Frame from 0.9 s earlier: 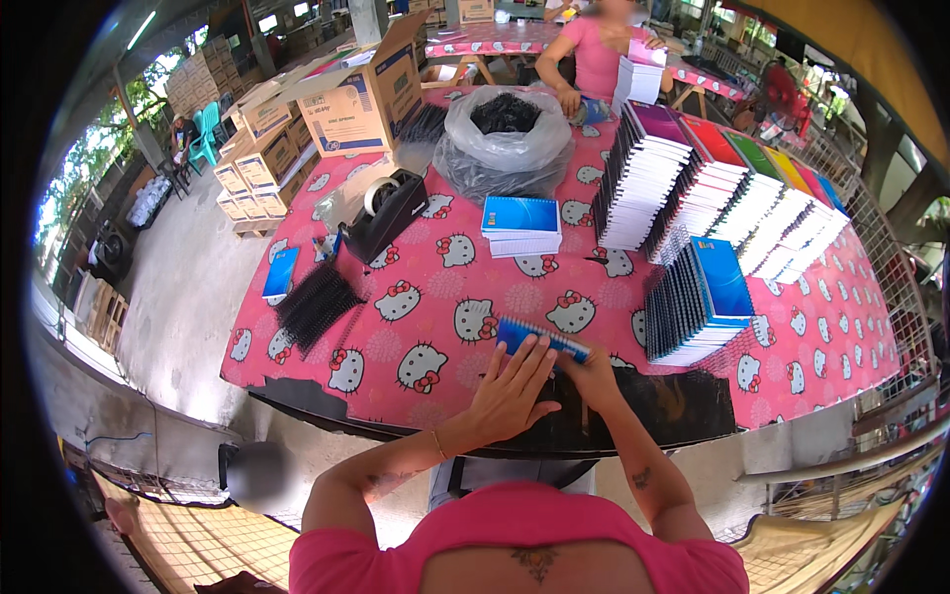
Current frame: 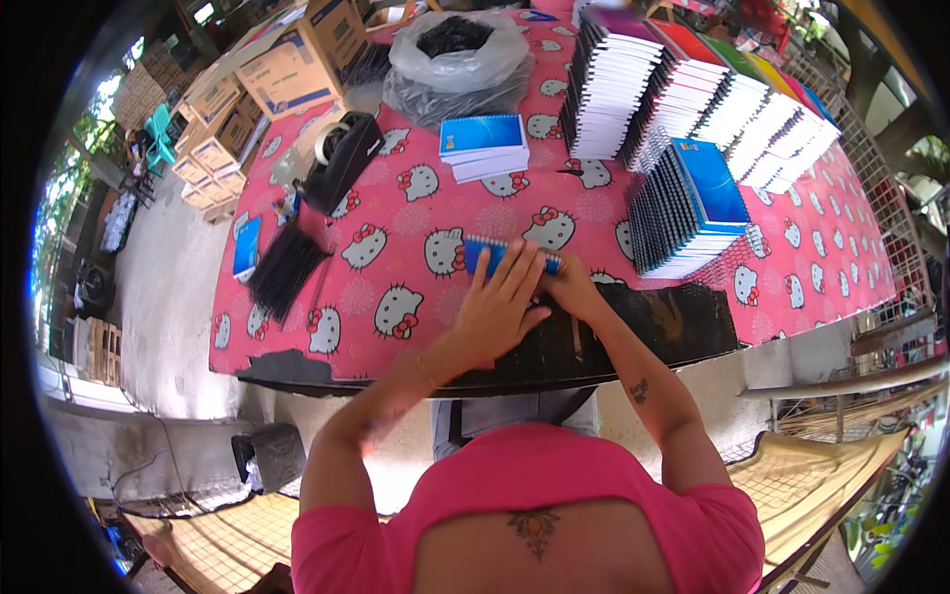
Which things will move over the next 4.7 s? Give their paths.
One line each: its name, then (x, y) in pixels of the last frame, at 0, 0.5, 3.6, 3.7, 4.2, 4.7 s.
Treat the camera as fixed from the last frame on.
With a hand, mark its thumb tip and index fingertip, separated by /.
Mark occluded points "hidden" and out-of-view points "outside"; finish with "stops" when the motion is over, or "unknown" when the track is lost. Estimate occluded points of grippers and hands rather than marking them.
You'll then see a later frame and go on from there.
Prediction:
blue spiral-bound notebook: (511, 261) (513, 272) (717, 180) stops
blue unbound notebook: (481, 134) (481, 134) (481, 134) (470, 135) (511, 189) (516, 252)
left hand: (546, 301)/(540, 248) (534, 268)/(537, 253) (450, 143)/(450, 114) (490, 153)/(490, 127) (476, 208)/(470, 197) (486, 262)/(471, 224)
right hand: (529, 274)/(521, 257) (546, 278)/(543, 254) unknown

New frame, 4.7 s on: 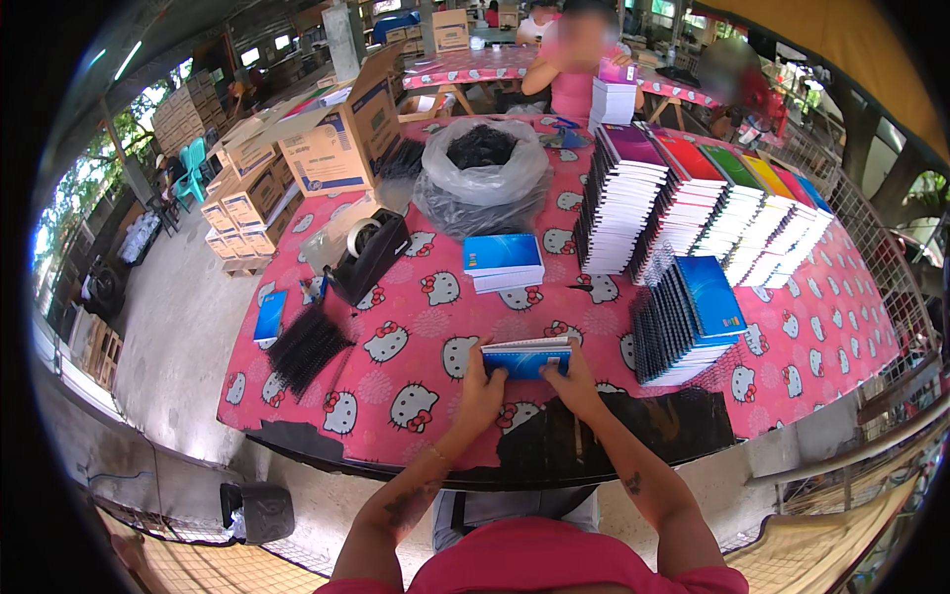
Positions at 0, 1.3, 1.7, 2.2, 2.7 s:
blue unbound notebook: (527, 361) (534, 379) (536, 386) (533, 387) (529, 389)
left hand: (499, 369)/(487, 333) (502, 384)/(500, 365) (500, 386)/(506, 367) (480, 385)/(483, 366) (478, 391)/(480, 374)
right hand: (544, 365)/(554, 337) (545, 384)/(541, 370) (542, 393)/(536, 379) stops

